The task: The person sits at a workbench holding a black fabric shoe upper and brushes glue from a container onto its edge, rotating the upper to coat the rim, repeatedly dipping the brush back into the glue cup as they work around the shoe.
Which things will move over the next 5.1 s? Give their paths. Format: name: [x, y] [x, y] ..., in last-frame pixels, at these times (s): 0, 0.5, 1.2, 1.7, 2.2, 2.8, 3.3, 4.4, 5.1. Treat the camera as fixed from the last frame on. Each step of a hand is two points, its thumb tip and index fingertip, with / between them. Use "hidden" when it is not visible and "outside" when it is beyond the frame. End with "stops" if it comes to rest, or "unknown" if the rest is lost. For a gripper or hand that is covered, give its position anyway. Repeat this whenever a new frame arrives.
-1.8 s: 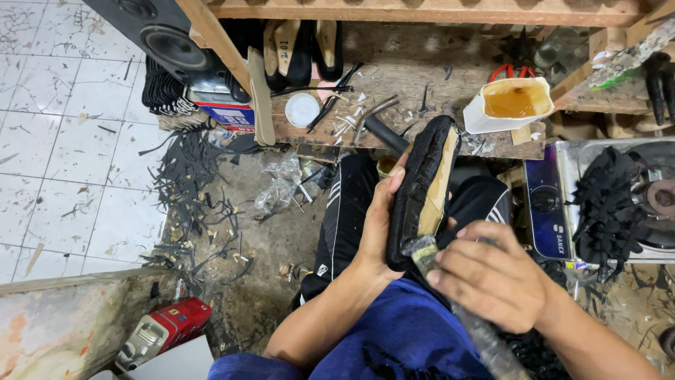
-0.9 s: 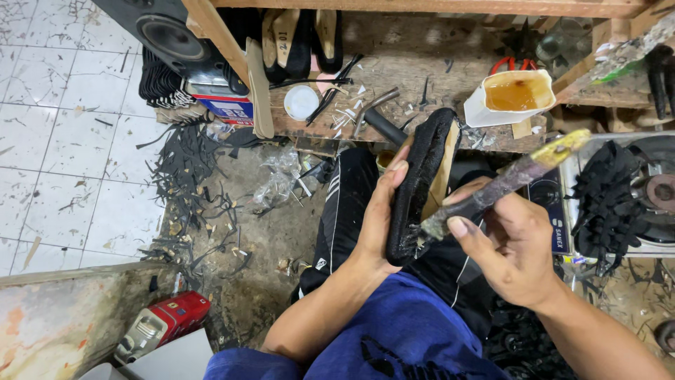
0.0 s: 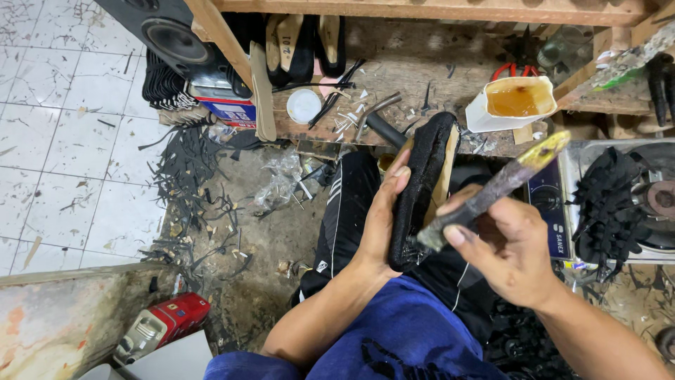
black fabric shoe upper on a last: [424, 190] [421, 188] [422, 189] [423, 190] [420, 188] [422, 186] [428, 184] [432, 204] [396, 201]
glue brush with yellow-tipped handle: [494, 190] [504, 290] [469, 313] [507, 200] [474, 310] [518, 199] [522, 173] [552, 156] [559, 80]
left hand: [401, 173]/[413, 147] [397, 172]/[411, 147] [398, 173]/[414, 144] [402, 178]/[412, 149] [397, 172]/[410, 142] [397, 174]/[409, 145] [400, 188]/[413, 142] [456, 244]/[407, 160] [425, 233]/[367, 182]
right hand: [451, 226]/[449, 206] [452, 251]/[445, 232] [442, 270]/[433, 258] [455, 235]/[455, 214] [445, 268]/[433, 250] [457, 231]/[458, 212] [475, 207]/[476, 188] [536, 145]/[526, 147] [529, 100]/[540, 98]

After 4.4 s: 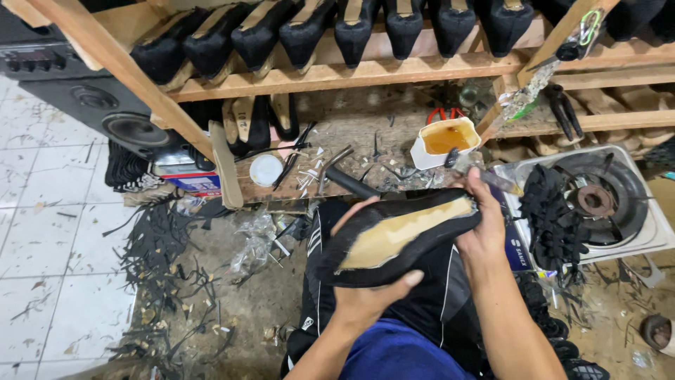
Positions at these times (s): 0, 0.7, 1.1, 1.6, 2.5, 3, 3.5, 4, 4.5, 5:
black fabric shoe upper on a last: [397, 239] [362, 243] [386, 219] [394, 220] [393, 223] [395, 227] [396, 230] [398, 231] stops
glue brush with yellow-tipped handle: [489, 178] [480, 115] [502, 191] [499, 247] [513, 272] [510, 275] [514, 297] [510, 306] [500, 310] [498, 303]
left hand: [420, 272]/[362, 204] [394, 268]/[331, 229] [420, 244]/[367, 210] [420, 244]/[378, 216] [422, 251]/[379, 214] [428, 256]/[382, 212] [427, 261]/[384, 211] [426, 259]/[383, 209] [427, 264]/[388, 210] [427, 268]/[391, 209]
right hand: [474, 171]/[468, 174] [462, 134]/[470, 131] [451, 203]/[457, 188] [437, 241]/[441, 220] [439, 257]/[438, 243] [440, 254]/[437, 244] [440, 260]/[434, 251] [442, 264]/[436, 250] [430, 280]/[428, 257] [433, 268]/[430, 251]

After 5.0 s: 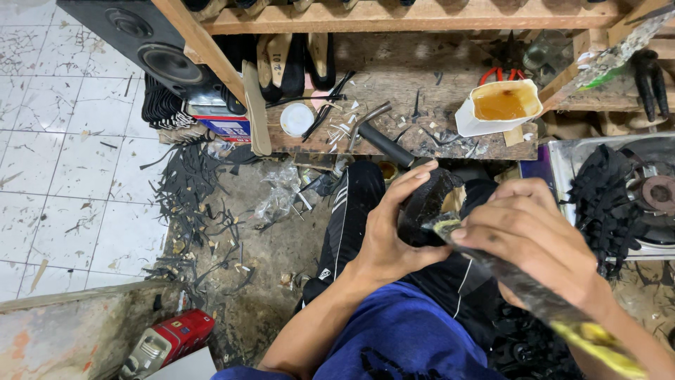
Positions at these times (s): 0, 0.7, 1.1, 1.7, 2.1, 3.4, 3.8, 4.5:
black fabric shoe upper on a last: [430, 207] [430, 209] [430, 209] [429, 214] [430, 222] [414, 234] stops
glue brush with yellow-tipped handle: [534, 296] [520, 301] [509, 278] [535, 257] [530, 253] [498, 225] [495, 253] [493, 255]
left hand: [454, 245]/[426, 178] [451, 246]/[427, 178] [450, 246]/[425, 177] [458, 247]/[429, 176] [452, 264]/[436, 182] [407, 220]/[401, 168] stops
right hand: [465, 247]/[465, 229] [461, 254]/[462, 228] [456, 244]/[462, 223] [474, 231]/[468, 214] [474, 229]/[469, 209] [456, 197]/[462, 181] [452, 215]/[457, 195] [453, 227]/[448, 203]

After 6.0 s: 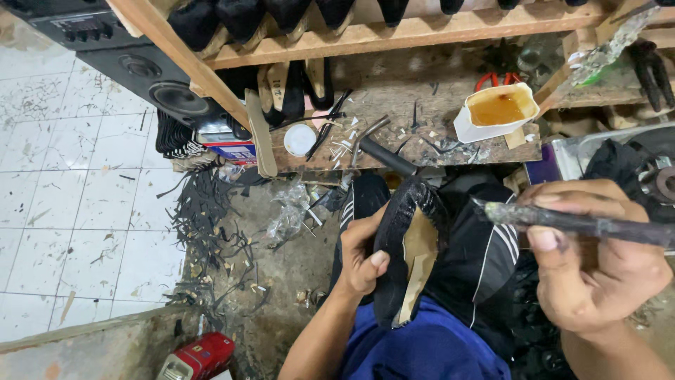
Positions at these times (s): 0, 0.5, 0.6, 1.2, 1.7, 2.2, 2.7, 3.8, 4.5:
black fabric shoe upper on a last: [407, 251] [413, 250] [413, 251] [414, 245] [411, 264] [404, 266] [371, 261] [417, 245] [411, 250]
glue brush with yellow-tipped handle: [585, 225] [574, 234] [574, 233] [545, 219] [626, 251] [602, 213] [530, 96] [520, 204] [530, 202]
left hand: [388, 255]/[397, 198] [408, 274]/[406, 212] [409, 275]/[406, 215] [414, 277]/[408, 216] [378, 263]/[409, 222] [370, 262]/[405, 225] [344, 219]/[391, 219] [395, 220]/[393, 175] [399, 227]/[399, 179]
right hand: [526, 226]/[539, 202] [487, 230]/[492, 209] [487, 230]/[491, 209] [480, 236]/[482, 214] [610, 268]/[616, 250] [574, 226]/[569, 216] [510, 110]/[516, 106] [455, 195]/[464, 178] [464, 198]/[467, 180]

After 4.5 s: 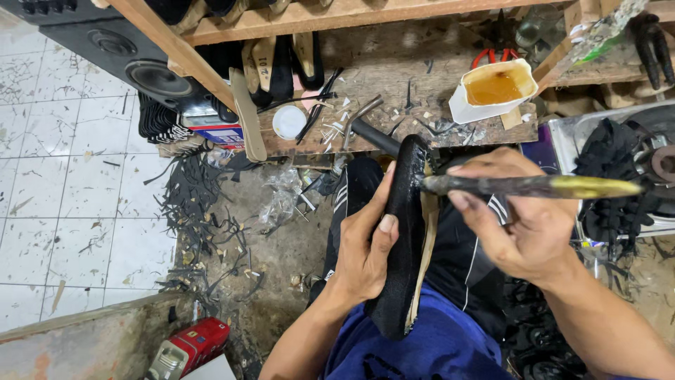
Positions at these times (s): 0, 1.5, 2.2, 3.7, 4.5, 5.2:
black fabric shoe upper on a last: [405, 236] [397, 242] [397, 242] [396, 235] [390, 239] [365, 225]
glue brush with yellow-tipped handle: [529, 186] [483, 262] [481, 258] [499, 170] [539, 103] [528, 50]
left hand: [392, 213]/[392, 163] [376, 201]/[388, 163] [377, 199]/[390, 163] [383, 197]/[391, 157] [353, 182]/[386, 171] [328, 216]/[369, 206]
right hand: [460, 182]/[464, 164] [437, 232]/[433, 207] [436, 228]/[432, 205] [446, 209]/[443, 189] [479, 141]/[479, 128] [507, 75]/[516, 74]

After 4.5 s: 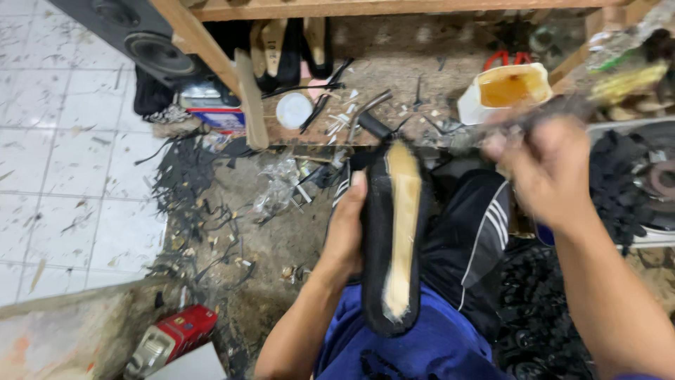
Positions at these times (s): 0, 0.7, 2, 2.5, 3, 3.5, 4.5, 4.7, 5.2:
black fabric shoe upper on a last: [395, 236] [368, 221] [405, 202] [406, 203] [405, 201] [404, 196] [404, 189] [399, 184] [399, 184]
glue brush with yellow-tipped handle: [559, 109] [541, 56] [513, 191] [520, 189] [518, 202] [516, 242] [510, 255] [500, 308] [510, 307]
left hand: [363, 176]/[395, 168] [332, 209]/[373, 202] [391, 212]/[385, 165] [394, 214]/[387, 166] [392, 212]/[386, 164] [385, 208]/[379, 162] [385, 197]/[379, 154] [381, 194]/[373, 152] [380, 194]/[373, 153]
right hand: [494, 143]/[495, 131] [517, 80]/[526, 80] [456, 184]/[461, 162] [460, 182]/[461, 163] [462, 192]/[463, 172] [455, 229]/[453, 211] [453, 235]/[454, 220] [441, 261]/[442, 251] [449, 266]/[443, 247]

